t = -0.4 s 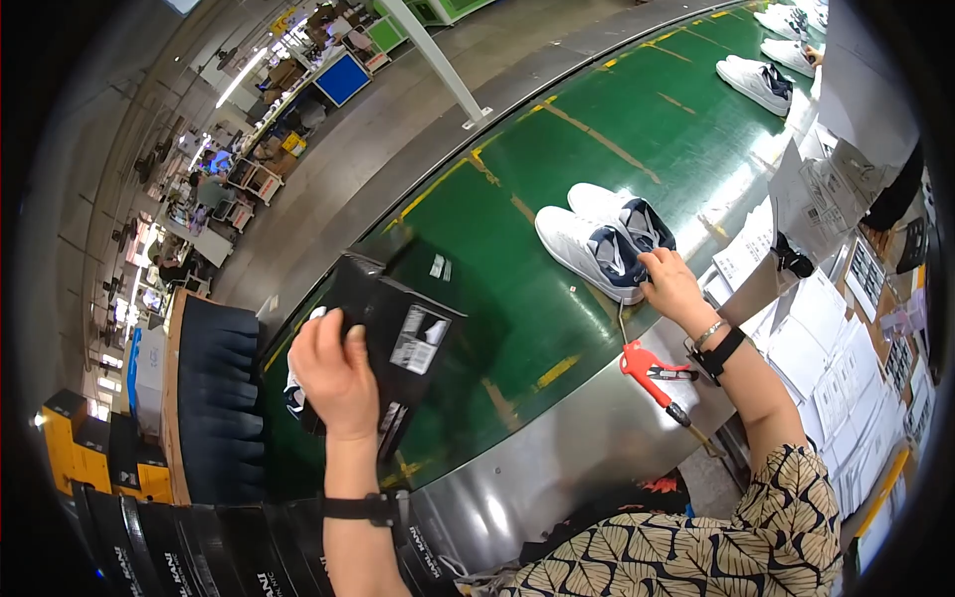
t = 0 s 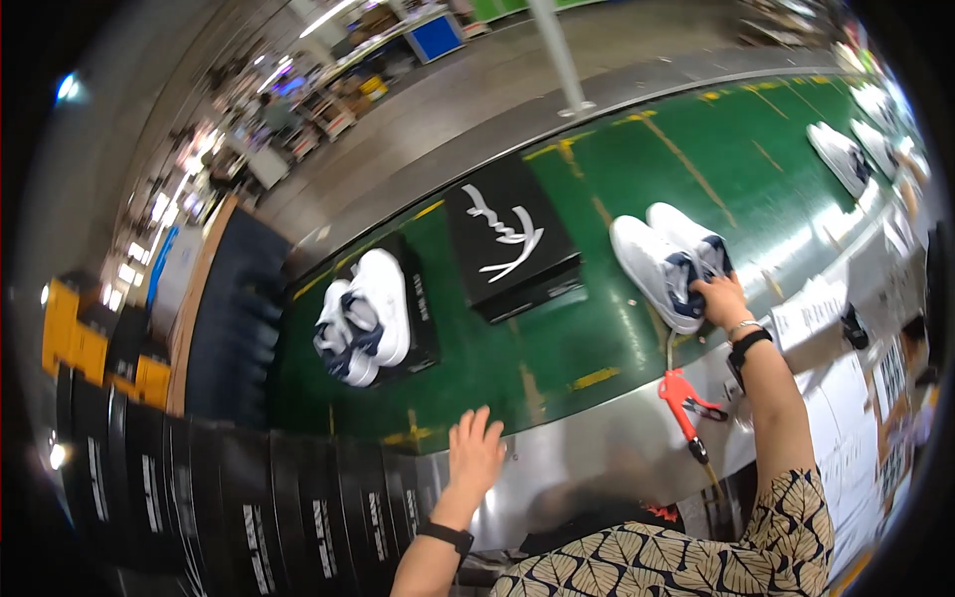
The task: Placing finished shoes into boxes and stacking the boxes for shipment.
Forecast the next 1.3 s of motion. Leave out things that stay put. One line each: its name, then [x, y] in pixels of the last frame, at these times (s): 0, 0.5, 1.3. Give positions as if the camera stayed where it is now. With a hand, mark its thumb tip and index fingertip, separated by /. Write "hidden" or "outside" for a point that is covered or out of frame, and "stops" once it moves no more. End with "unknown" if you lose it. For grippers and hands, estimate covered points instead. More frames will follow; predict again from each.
pair of white sneakers with navy trim: [670, 264] [628, 223] [491, 237]
left hand: [500, 447]/[499, 426] [545, 567]/[541, 561] [592, 591]/[593, 581]
right hand: [707, 300]/[694, 294] [649, 222]/[636, 209] [538, 266]/[519, 240]

